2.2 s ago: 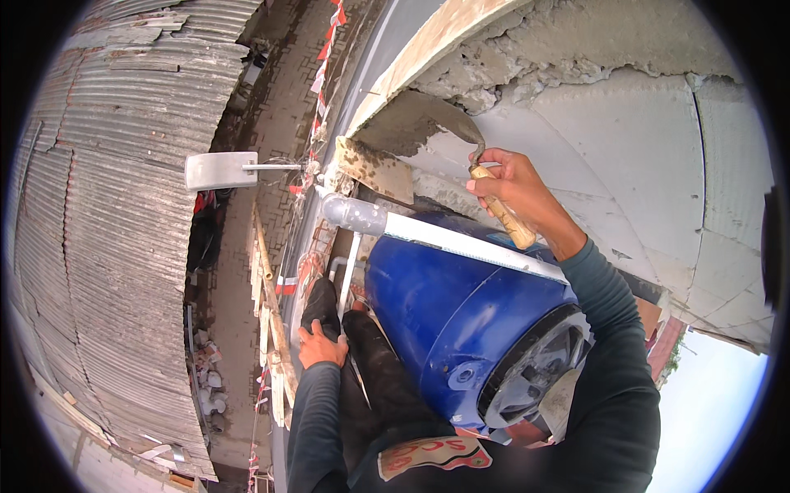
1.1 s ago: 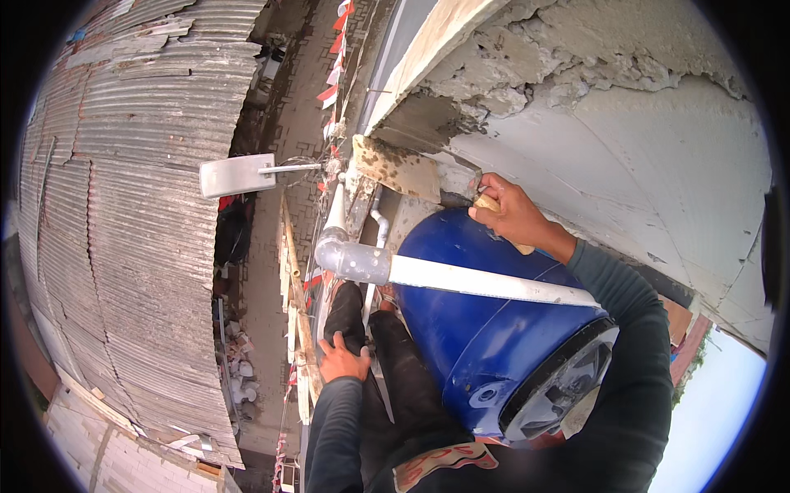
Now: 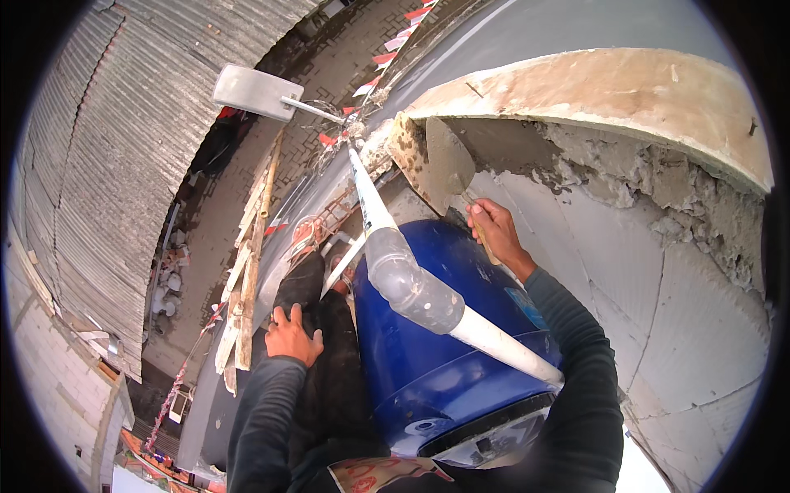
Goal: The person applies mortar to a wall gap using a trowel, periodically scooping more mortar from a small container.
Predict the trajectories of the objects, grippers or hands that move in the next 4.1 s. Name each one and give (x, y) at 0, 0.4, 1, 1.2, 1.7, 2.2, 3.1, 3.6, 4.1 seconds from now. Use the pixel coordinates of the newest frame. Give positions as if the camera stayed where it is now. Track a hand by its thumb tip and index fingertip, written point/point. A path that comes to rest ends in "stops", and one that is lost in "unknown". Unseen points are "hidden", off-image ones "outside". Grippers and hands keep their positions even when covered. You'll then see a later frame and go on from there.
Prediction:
steel trowel with wooden handle: (458, 180) (445, 195) (437, 174) (438, 174) (437, 171) (441, 173) (442, 173) (445, 173) (460, 177)
right hand: (474, 207)/(465, 212) (454, 199)/(449, 212) (445, 179)/(441, 189) (446, 182)/(443, 192) (445, 182)/(447, 187) (451, 187)/(450, 190) (449, 185)/(450, 187) (454, 191)/(454, 192) (472, 202)/(470, 204)

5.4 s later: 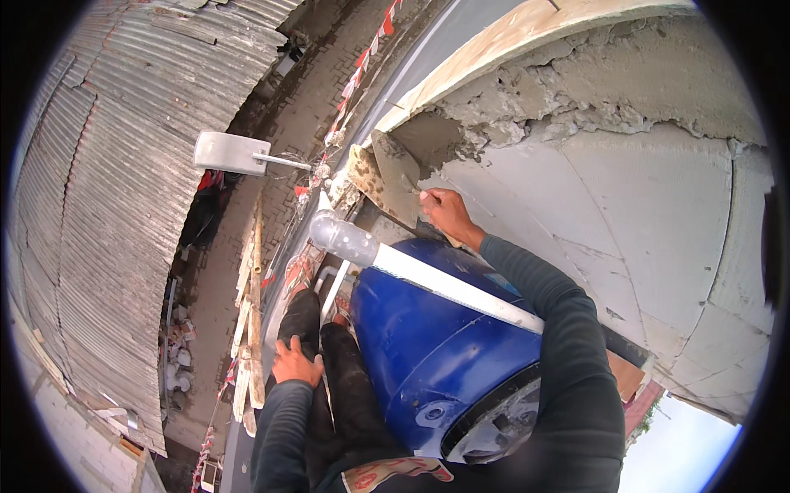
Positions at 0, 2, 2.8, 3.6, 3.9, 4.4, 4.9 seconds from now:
steel trowel with wooden handle: (406, 185) (536, 490) (545, 486) (536, 482) (538, 485) (584, 492) (555, 413)
left hand: (318, 360)/(292, 339) (294, 308)/(290, 287) (302, 297)/(297, 278) (286, 299)/(277, 283) (290, 303)/(282, 288) (305, 320)/(291, 295) (316, 343)/(289, 312)
right hand: (422, 195)/(423, 203) outside outside outside outside outside (574, 448)/(571, 434)

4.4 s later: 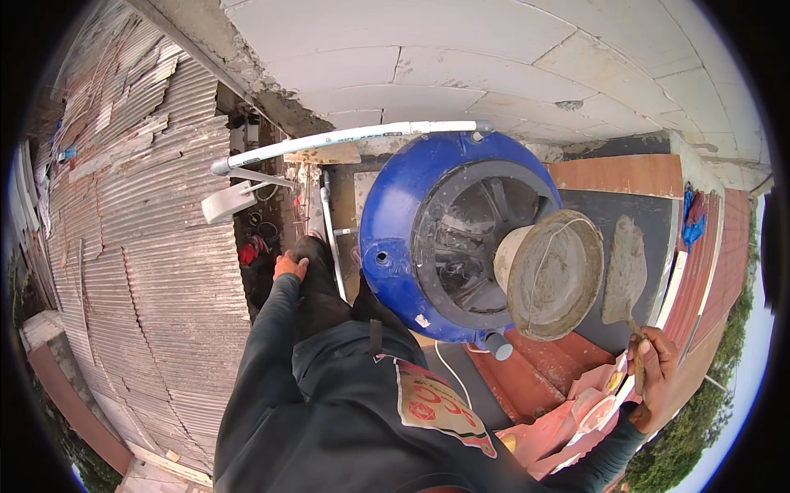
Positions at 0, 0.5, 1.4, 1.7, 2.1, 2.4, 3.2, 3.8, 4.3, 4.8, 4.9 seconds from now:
steel trowel with wooden handle: (628, 296) (409, 177) (311, 152) (309, 156) (325, 134) (316, 144) (314, 141) (323, 130) (315, 113) (323, 145) (327, 145)
left hand: (306, 260)/(292, 250) (322, 274)/(297, 263) (322, 288)/(300, 280) (322, 289)/(300, 282) stops
right hand: (645, 338)/(634, 336) (456, 197)/(462, 191) (330, 163)/(337, 161) (329, 159)/(339, 163) (335, 125)/(341, 135) (329, 141)/(333, 149) (325, 128)/(333, 139) (330, 145)/(332, 135) (323, 130)/(333, 121) (332, 153)/(339, 147) (334, 152)/(341, 146)

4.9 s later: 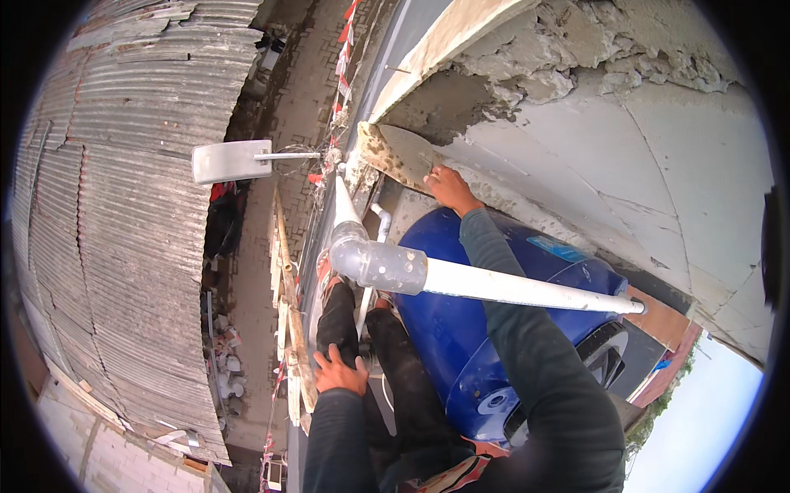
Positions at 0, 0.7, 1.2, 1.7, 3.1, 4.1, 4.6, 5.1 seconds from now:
steel trowel with wooden handle: (417, 160) (448, 154) (432, 181) (432, 178) (451, 148) (421, 158) (433, 170) (448, 179)
right hand: (426, 178)/(433, 170) (474, 172)/(473, 181) (461, 200)/(460, 205) (454, 190)/(452, 194) (461, 176)/(467, 165) (428, 177)/(435, 168) (443, 187)/(448, 181) (460, 180)/(458, 191)

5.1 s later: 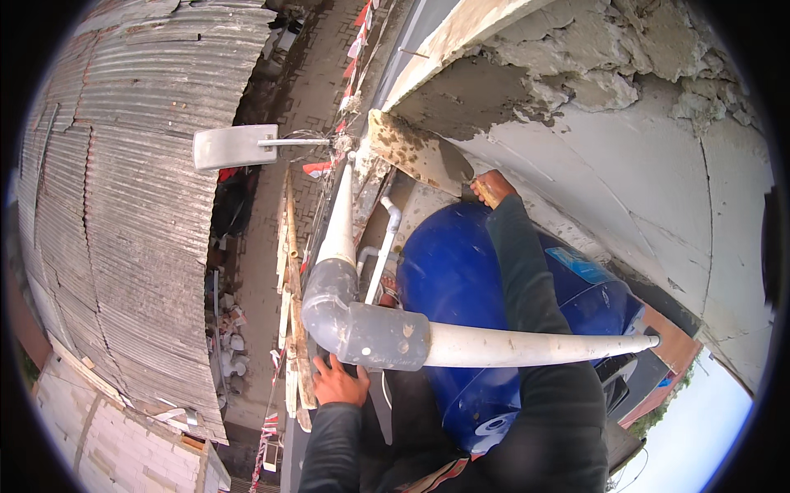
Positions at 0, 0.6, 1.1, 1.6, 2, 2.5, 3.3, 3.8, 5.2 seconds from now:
steel trowel with wooden handle: (464, 175) (464, 172) (459, 168) (455, 164) (456, 166) (454, 169) (431, 156) (426, 157) (438, 154)
right hand: (476, 177)/(473, 188) (480, 173)/(478, 184) (473, 166)/(473, 179) (470, 163)/(471, 175) (469, 165)/(470, 177) (470, 168)/(471, 181) (443, 152)/(443, 166) (439, 157)/(438, 171) (455, 168)/(451, 179)

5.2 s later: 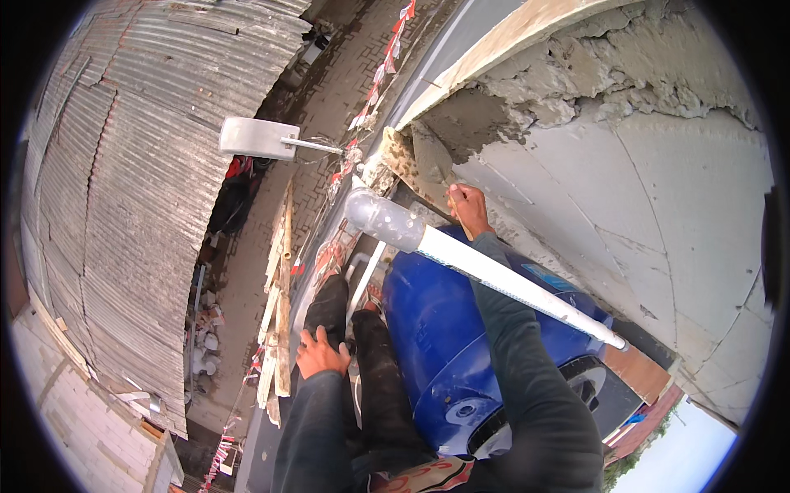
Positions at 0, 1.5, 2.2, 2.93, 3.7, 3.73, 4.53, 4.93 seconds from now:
steel trowel with wooden handle: (439, 173) (435, 174) (447, 164) (432, 176) (439, 175) (438, 171) (470, 166) (425, 173)
right hand: (452, 186)/(447, 195) (438, 194)/(446, 186) (445, 188)/(455, 180) (434, 195)/(443, 186) (443, 196)/(449, 191) (440, 194)/(447, 188) (472, 198)/(478, 189) (438, 186)/(443, 185)

